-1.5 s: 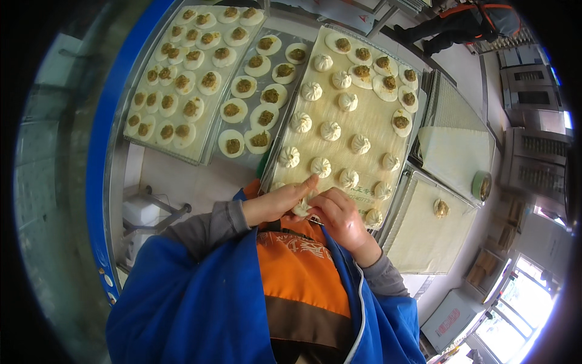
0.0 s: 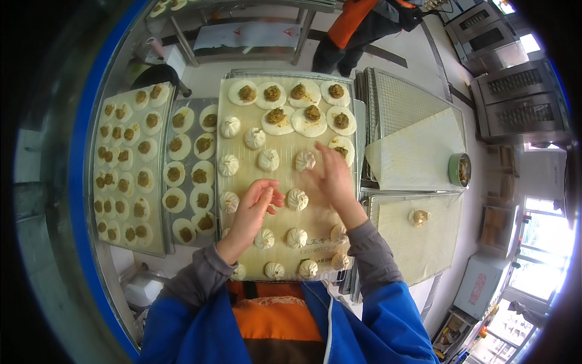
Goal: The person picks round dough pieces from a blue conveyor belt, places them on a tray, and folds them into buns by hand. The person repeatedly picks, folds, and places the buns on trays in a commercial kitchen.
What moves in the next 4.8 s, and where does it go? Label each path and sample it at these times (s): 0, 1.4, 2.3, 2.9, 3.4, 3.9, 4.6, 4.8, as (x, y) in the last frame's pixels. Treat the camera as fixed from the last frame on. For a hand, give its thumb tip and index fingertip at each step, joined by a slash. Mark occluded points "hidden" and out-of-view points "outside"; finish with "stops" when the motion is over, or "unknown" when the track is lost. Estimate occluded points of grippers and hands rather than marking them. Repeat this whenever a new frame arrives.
round dough piece with filling: (341, 151) (290, 240) (255, 253) (268, 266) (275, 273) (269, 274) (267, 270) (270, 275)
left hand: (273, 189)/(280, 185) (288, 228)/(295, 224) (265, 256)/(261, 236) (274, 263)/(275, 248) (277, 271)/(284, 257) (274, 268)/(279, 256) (270, 271)/(277, 249) (271, 271)/(275, 251)
right hand: (314, 169)/(320, 147) (310, 225)/(309, 224) (281, 251)/(281, 246) (282, 263)/(280, 255) (282, 272)/(278, 265) (279, 270)/(278, 263) (279, 269)/(275, 260) (278, 273)/(273, 266)

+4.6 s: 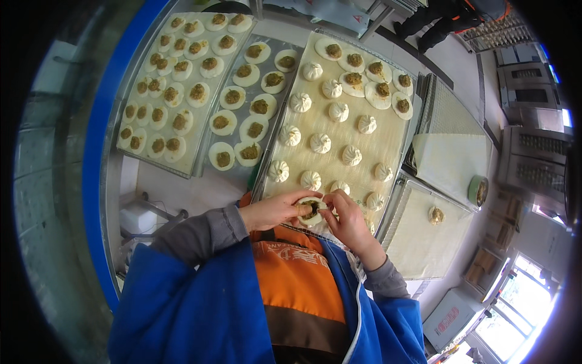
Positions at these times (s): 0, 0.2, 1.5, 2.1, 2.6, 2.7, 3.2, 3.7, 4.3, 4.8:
round dough piece with filling: (310, 210) (314, 215) (310, 206) (309, 201) (307, 204) (307, 206) (303, 206) (299, 208) (311, 197) (338, 189)
left hand: (309, 214)/(319, 196) (310, 213)/(320, 195) (300, 204)/(318, 182) (299, 178)/(317, 189) (300, 178)/(316, 192) (300, 179)/(316, 193) (296, 190)/(311, 194) (294, 179)/(311, 200) (300, 183)/(316, 185) (332, 158)/(351, 172)
right hand: (321, 212)/(322, 201) (320, 216)/(321, 205) (317, 208)/(316, 198) (317, 201)/(317, 193) (312, 207)/(315, 200) (312, 208)/(316, 199) (312, 209)/(317, 205) (308, 211)/(308, 205) (316, 203)/(322, 196) (337, 201)/(351, 166)

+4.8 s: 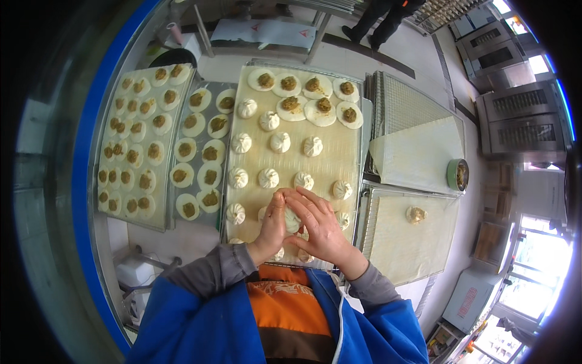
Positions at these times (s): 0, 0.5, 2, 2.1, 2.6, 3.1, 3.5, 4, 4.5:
round dough piece with filling: (293, 219) (348, 154) stops
round dough piece with filling: (321, 110) (321, 110) (307, 187) (301, 202) (294, 215) (285, 205) (292, 199) (305, 199) (313, 205)
left hand: (276, 193)/(301, 201) (309, 137)/(307, 128) (284, 155)/(302, 157) (287, 182)/(308, 185) (295, 213)/(299, 203) (288, 208)/(291, 197) (296, 204)/(299, 192) (302, 196)/(306, 189) (317, 212)/(317, 196)
right hand: (292, 233)/(294, 198) (343, 161)/(350, 140) (327, 178)/(321, 175) (318, 194)/(317, 191) (303, 215)/(300, 208) (325, 148)/(325, 147) (329, 156)/(326, 150) (317, 203)/(316, 194) (332, 201)/(332, 197)

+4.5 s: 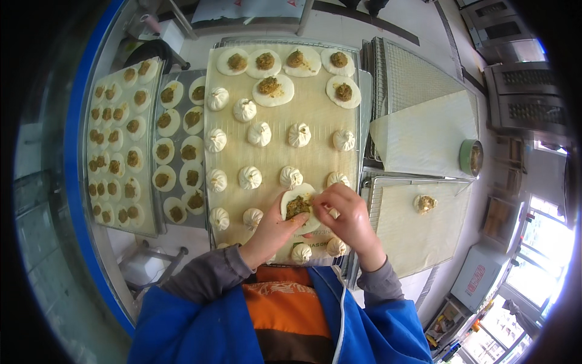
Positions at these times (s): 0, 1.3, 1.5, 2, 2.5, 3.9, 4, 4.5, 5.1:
round dough piece with filling: (301, 208) (280, 233) (271, 240) (261, 256) (253, 258) (248, 252) (250, 256) (248, 253) (244, 253)
left hand: (307, 215)/(307, 195) (285, 234)/(284, 215) (278, 241)/(278, 222) (268, 253)/(273, 239) (256, 249)/(265, 231) (254, 248)/(260, 226) (251, 248)/(256, 226) (253, 246)/(260, 222) (235, 224)/(258, 232)
right hand: (324, 202)/(324, 198) (293, 224)/(294, 216) (284, 238)/(281, 230) (273, 253)/(264, 239) (269, 250)/(265, 242) (260, 255)/(253, 249) (261, 256)/(253, 251) (256, 254)/(247, 249) (259, 252)/(244, 247)

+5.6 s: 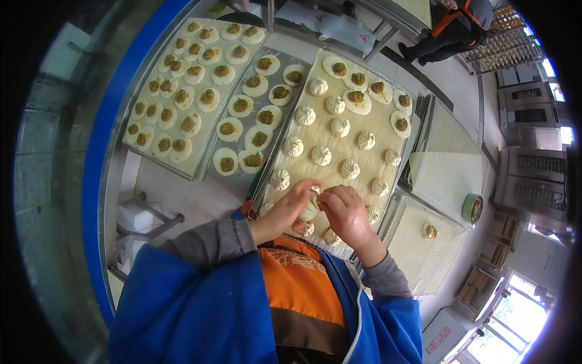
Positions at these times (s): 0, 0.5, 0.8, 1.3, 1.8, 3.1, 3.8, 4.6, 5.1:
round dough piece with filling: (308, 206) (304, 207) (301, 208) (304, 214) (323, 193) (382, 122) (386, 117) stops
round dough piece with filling: (357, 100) (357, 100) (357, 100) (357, 100) (357, 100) (357, 105) (356, 150) (316, 194) (306, 208)
left hand: (304, 185)/(319, 192) (299, 179)/(316, 195) (302, 186)/(313, 196) (308, 177)/(317, 208) (316, 165)/(331, 182) (353, 112)/(351, 97) (351, 149)/(353, 146) (324, 197)/(328, 187) (317, 212)/(317, 197)
right hand: (321, 207)/(320, 199) (315, 209)/(316, 202) (315, 209)/(315, 204) (316, 219)/(315, 212) (327, 201)/(332, 194) (377, 122)/(383, 106) (369, 154)/(365, 148) (333, 196)/(334, 180) (321, 209)/(325, 203)

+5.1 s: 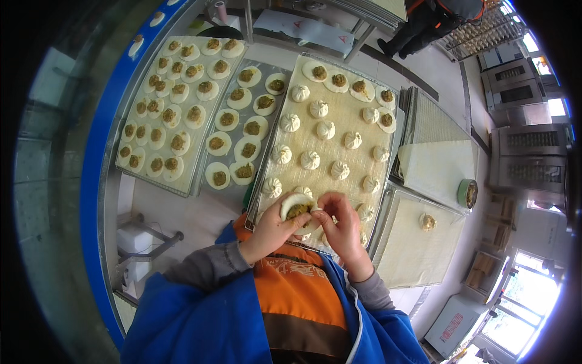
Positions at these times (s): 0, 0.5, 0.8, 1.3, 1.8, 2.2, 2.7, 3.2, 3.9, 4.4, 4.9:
round dough piece with filling: (299, 212) (302, 226) (300, 234) (294, 230) (296, 235) (293, 231) (291, 234) (291, 223) (293, 213) stops
left hand: (310, 215)/(309, 201) (305, 221)/(307, 214) (304, 231)/(307, 226) (300, 223)/(309, 214) (300, 226)/(307, 216) (298, 225)/(306, 217) (296, 227)/(311, 218) (294, 222)/(305, 209) (289, 185)/(304, 194) (288, 188)/(304, 194) (289, 190)/(302, 199)
right hand: (314, 211)/(317, 205) (311, 223)/(312, 213) (311, 233)/(308, 221) (312, 227)/(309, 218) (308, 230)/(307, 219) (307, 231)/(305, 221) (305, 233)/(300, 220) (303, 226)/(299, 215) (306, 214)/(303, 206) (304, 211)/(306, 203) (303, 217)/(300, 212)

